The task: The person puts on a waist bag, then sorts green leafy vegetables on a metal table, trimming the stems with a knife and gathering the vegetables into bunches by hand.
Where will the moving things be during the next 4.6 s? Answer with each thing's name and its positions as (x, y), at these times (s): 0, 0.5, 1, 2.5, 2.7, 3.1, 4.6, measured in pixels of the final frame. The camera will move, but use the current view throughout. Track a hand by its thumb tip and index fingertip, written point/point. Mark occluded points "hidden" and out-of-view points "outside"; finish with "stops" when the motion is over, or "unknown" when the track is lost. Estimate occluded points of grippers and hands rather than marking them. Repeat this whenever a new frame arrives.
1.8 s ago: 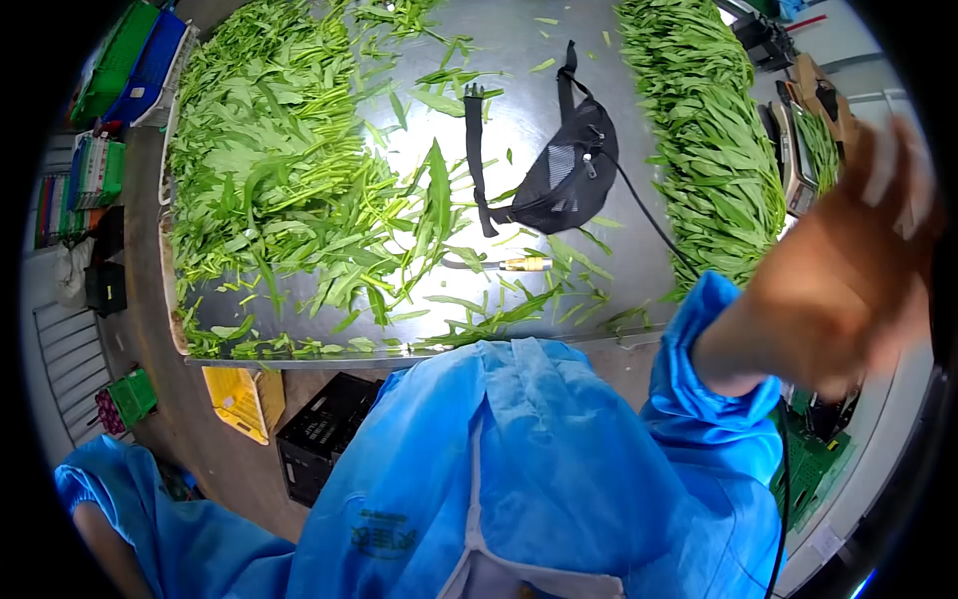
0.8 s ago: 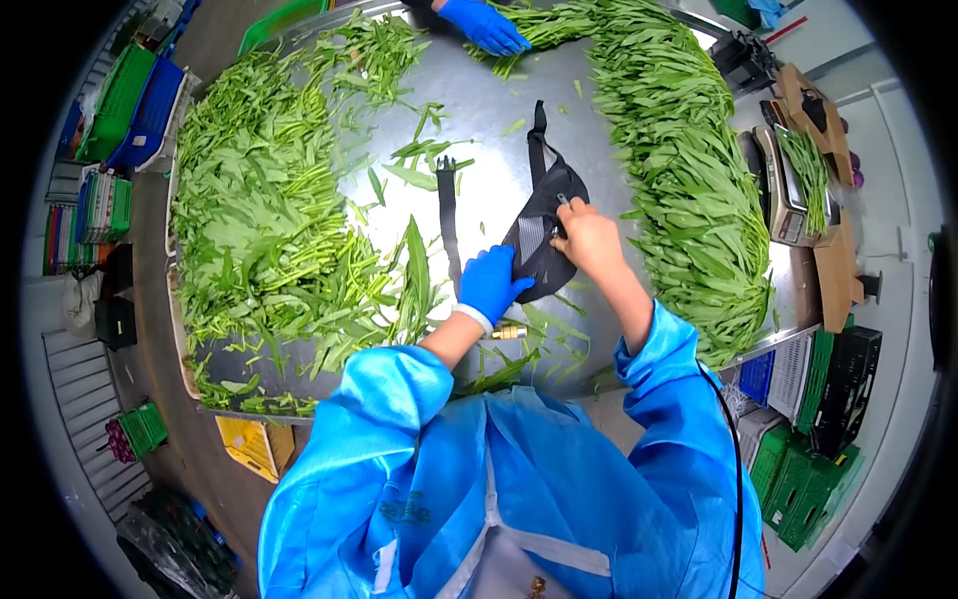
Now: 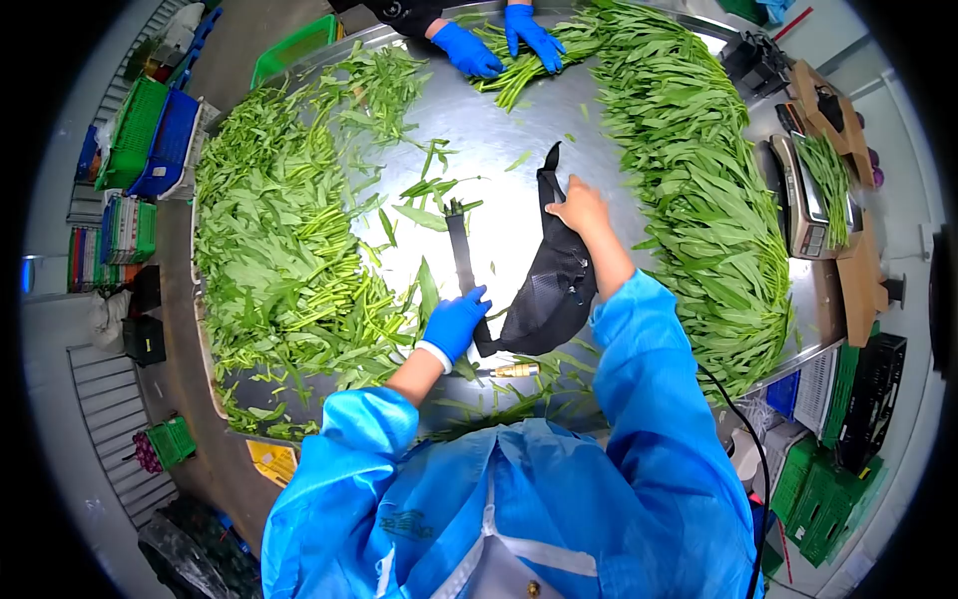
black waist bag: (551, 292) (566, 295) (601, 358) (526, 555) (583, 516) hidden hidden
left hand: (474, 317)/(489, 304) (458, 328)/(462, 323) (433, 418)/(428, 416) outside (380, 524)/(374, 519) (367, 488)/(367, 484) (373, 508)/(377, 504)
right hand: (551, 210)/(573, 187) (611, 204)/(615, 196) (768, 258)/(758, 265) (545, 557)/(530, 544) (601, 552)/(600, 539) (595, 565)/(606, 566) (613, 572)/(613, 572)

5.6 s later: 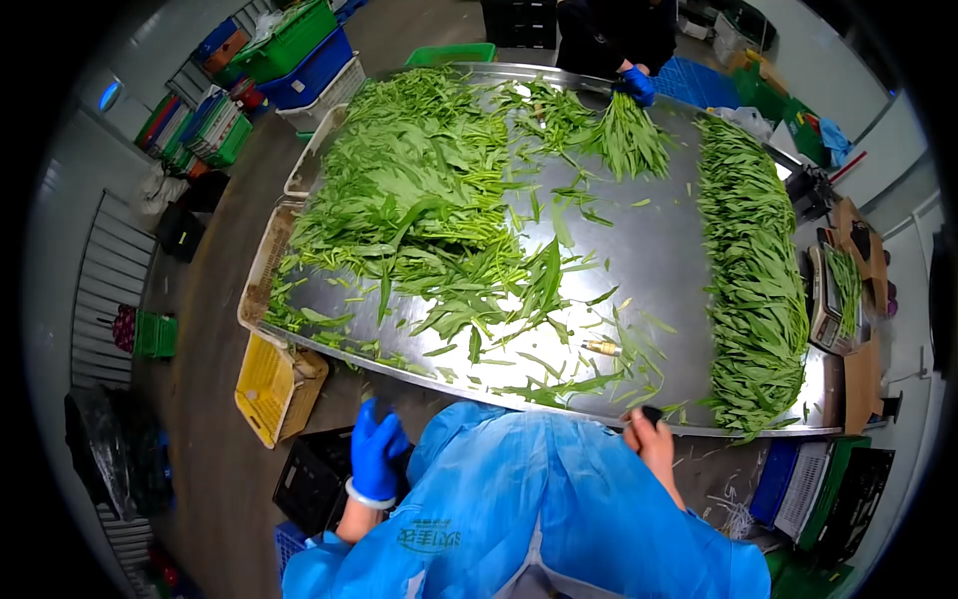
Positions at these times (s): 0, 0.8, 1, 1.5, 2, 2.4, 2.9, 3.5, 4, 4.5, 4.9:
small knife with a yellowish handle: (587, 344) (587, 344) (587, 344) (587, 344) (587, 344) (582, 341) (617, 361) (570, 312) (567, 300) stops
bunch of leafy greens: hidden hidden hidden hidden hidden hidden hidden hidden (417, 212) (424, 181) (411, 184)
left hand: (395, 420)/(385, 403) (532, 418)/(547, 427) (538, 420)/(547, 437) (557, 428)/(561, 438) (526, 381)/(537, 384) (541, 344)/(534, 319) (545, 303)/(549, 275) (308, 247)/(310, 238) (452, 219)/(475, 190) (429, 183)/(433, 163) (441, 200)/(462, 168)
right hand: (638, 409)/(628, 421) (562, 438)/(558, 415) (574, 436)/(572, 415) (577, 441)/(576, 429) (630, 449)/(603, 384) (605, 345)/(603, 336) (617, 380)/(623, 367) (569, 335)/(583, 314) (505, 288)/(502, 269) (471, 214)/(487, 190) (474, 215)/(470, 198)

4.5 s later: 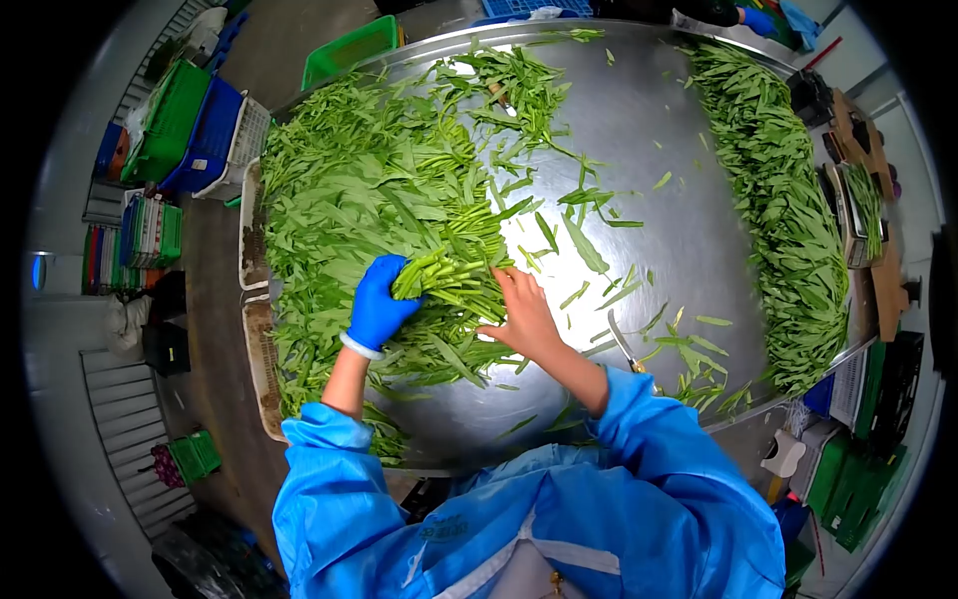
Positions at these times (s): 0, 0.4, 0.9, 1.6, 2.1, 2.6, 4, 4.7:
small knife with a yellowish handle: (627, 352) (627, 352) (627, 352) (627, 352) hidden hidden (632, 387) (560, 440)
bunch of leafy greens: (407, 285) (394, 303) (330, 284) (361, 292) (318, 308) (280, 393) (485, 458) (508, 456)
left hand: (419, 297)/(410, 266) (446, 313)/(457, 267) (347, 289)/(312, 244) (371, 305)/(342, 254) (311, 308)/(283, 277) (182, 439)/(172, 395) (502, 453)/(499, 414) (530, 442)/(526, 424)
right hand: (491, 312)/(500, 273) (490, 302)/(476, 281) (444, 312)/(437, 264) (419, 308)/(409, 306) (457, 281)/(455, 270) (466, 289)/(470, 248) (629, 402)/(636, 383) (566, 448)/(575, 438)

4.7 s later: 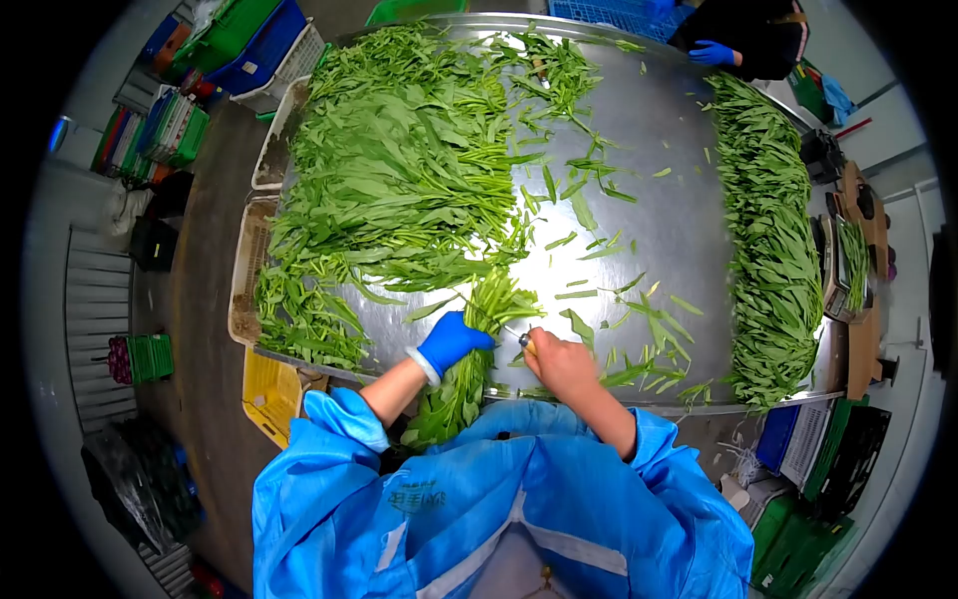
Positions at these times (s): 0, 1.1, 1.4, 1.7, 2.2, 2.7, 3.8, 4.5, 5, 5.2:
small knife with a yellowish handle: (522, 340) (618, 333) (598, 380) stops
bunch of leafy greens: (465, 359) (471, 253) (538, 323) (532, 353) (503, 335) (520, 327) (522, 338) (535, 326) (559, 322) (557, 317)
left hand: (493, 341)/(491, 327) (393, 228)/(404, 187) (492, 271)/(510, 240) (496, 303)/(503, 272) (464, 288)/(479, 269) (484, 329)/(495, 305) (401, 281)/(412, 264) (446, 294)/(448, 266) (388, 266)/(389, 253) (467, 312)/(478, 297)
right hand: (526, 353)/(537, 343) (614, 358)/(624, 345) (666, 283)/(659, 257) (571, 388)/(551, 369) (526, 402)/(520, 341) (553, 397)/(548, 347) (591, 371)/(576, 321) (593, 364)/(590, 314) (604, 364)/(604, 311) (594, 360)/(595, 315)

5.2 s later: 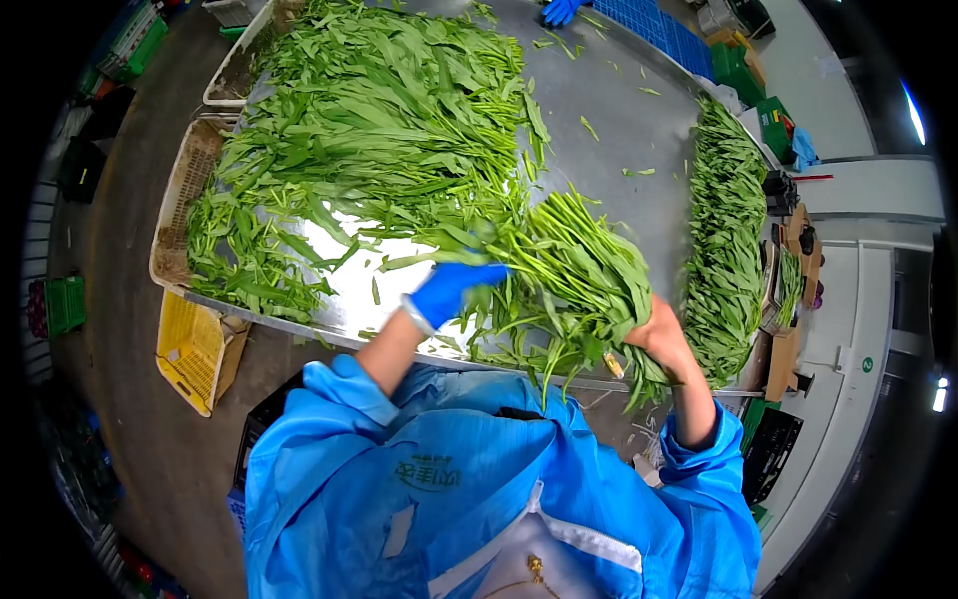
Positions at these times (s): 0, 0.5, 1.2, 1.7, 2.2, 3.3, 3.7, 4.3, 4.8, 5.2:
bunch of leafy greens: (584, 288) (597, 306) (579, 320) (564, 315) (558, 313) (566, 306) (573, 322) (578, 318) (570, 312) (572, 295)
left hand: (500, 270)/(510, 255) (488, 249)/(491, 229) (539, 292)/(550, 289) (480, 245)/(499, 238) (487, 265)/(495, 230) (425, 238)/(414, 231) (563, 307)/(580, 264) (514, 283)/(522, 254) (508, 283)/(528, 248) (440, 213)/(454, 211)
right hand: (620, 332)/(621, 291) (623, 357)/(613, 325) (607, 371)/(606, 313) (606, 368)/(611, 322) (614, 373)/(618, 322) (629, 355)/(628, 309) (619, 342)/(602, 304) (625, 337)/(599, 309) (636, 326)/(617, 291) (622, 342)/(624, 293)

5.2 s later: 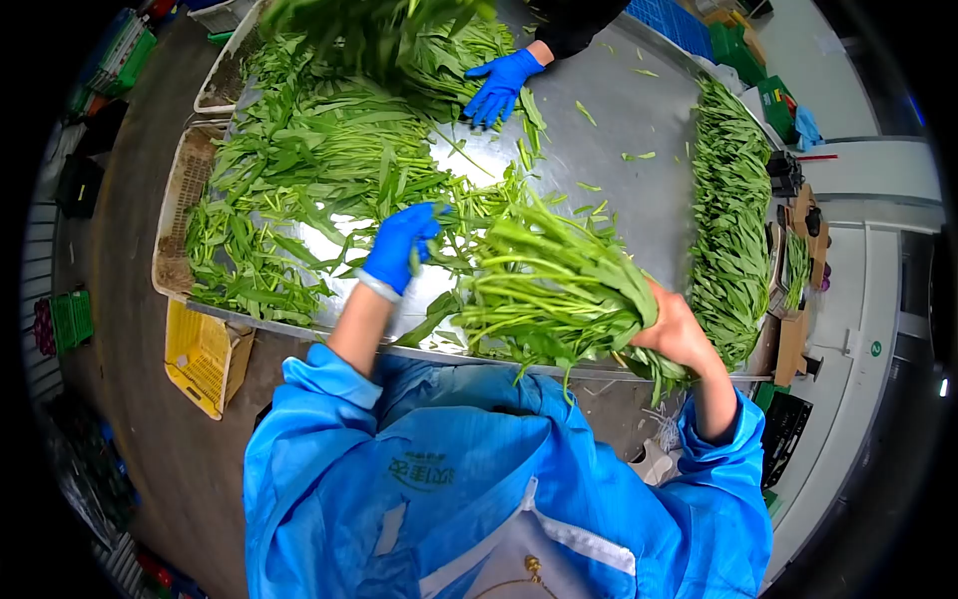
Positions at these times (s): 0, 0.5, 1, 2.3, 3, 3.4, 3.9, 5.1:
bunch of leafy greens: (569, 291) (590, 284) (565, 281) (560, 298) (551, 293) (538, 296) (526, 287) (515, 318)
left hand: (430, 211)/(445, 208) (400, 204)/(413, 198) (494, 255)/(498, 258) (399, 257)/(380, 228) (379, 224)/(392, 225) (489, 283)/(487, 262) (500, 294)/(499, 292) (318, 227)/(334, 233)
right hand: (621, 339)/(623, 287) (615, 327)/(612, 289) (584, 329)/(582, 293) (586, 332)/(569, 326) (590, 343)/(566, 335) (574, 335)/(552, 327) (561, 334)/(543, 321) (552, 390)/(551, 331)

